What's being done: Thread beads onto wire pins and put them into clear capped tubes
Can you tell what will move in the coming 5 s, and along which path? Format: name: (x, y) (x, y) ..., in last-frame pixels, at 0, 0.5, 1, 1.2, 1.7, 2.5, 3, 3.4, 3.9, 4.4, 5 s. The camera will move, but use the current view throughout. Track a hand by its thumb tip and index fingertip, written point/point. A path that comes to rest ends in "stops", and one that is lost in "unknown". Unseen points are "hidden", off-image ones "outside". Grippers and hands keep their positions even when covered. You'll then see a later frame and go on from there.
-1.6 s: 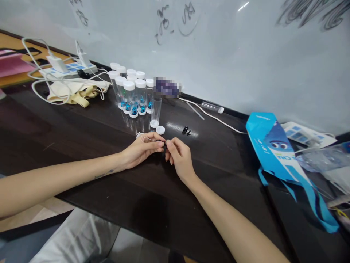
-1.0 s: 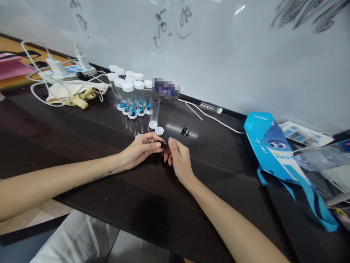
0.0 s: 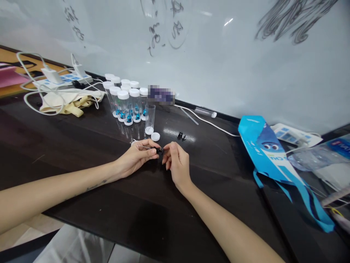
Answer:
right hand: (173, 143)/(163, 152) (173, 144)/(163, 152) (173, 144)/(163, 151) (173, 144)/(163, 151) (173, 144)/(163, 151) (174, 144)/(163, 151) (174, 144)/(163, 150) (174, 144)/(163, 150) (164, 146)/(162, 161) (160, 150)/(160, 151) (161, 148)/(160, 155)

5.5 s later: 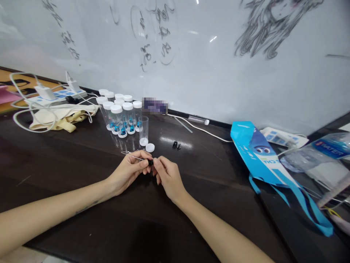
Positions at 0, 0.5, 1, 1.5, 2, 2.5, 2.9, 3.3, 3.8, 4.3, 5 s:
right hand: (154, 161)/(154, 169) (153, 162)/(156, 161) (154, 160)/(155, 167) (154, 162)/(154, 165) (158, 164)/(156, 160) (155, 162)/(154, 161) (154, 163)/(154, 159) (156, 159)/(156, 171) (153, 165)/(155, 167) (154, 162)/(155, 168) (152, 168)/(155, 165)

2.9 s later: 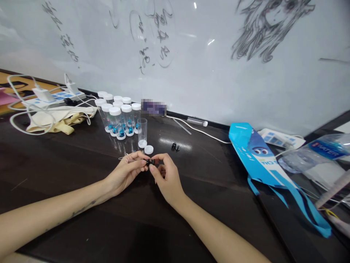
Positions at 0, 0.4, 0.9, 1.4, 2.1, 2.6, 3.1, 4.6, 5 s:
right hand: (152, 165)/(152, 161) (155, 161)/(154, 173) (151, 167)/(153, 170) (152, 165)/(153, 170) (150, 170)/(153, 167) (150, 171)/(153, 168) (149, 172)/(152, 169) (156, 162)/(152, 169) (159, 160)/(153, 170)

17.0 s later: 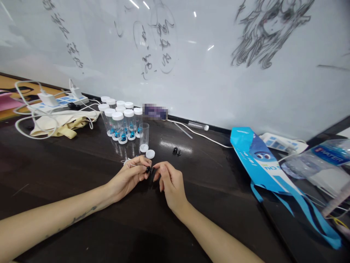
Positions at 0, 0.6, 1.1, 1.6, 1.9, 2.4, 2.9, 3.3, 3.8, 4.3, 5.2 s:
right hand: (162, 165)/(153, 171) (163, 165)/(153, 170) (163, 165)/(153, 170) (162, 164)/(153, 170) (160, 167)/(163, 179) (163, 175)/(170, 186) (163, 172)/(169, 186) (161, 176)/(164, 187) (155, 168)/(155, 179) (150, 175)/(152, 178) (159, 166)/(154, 174)

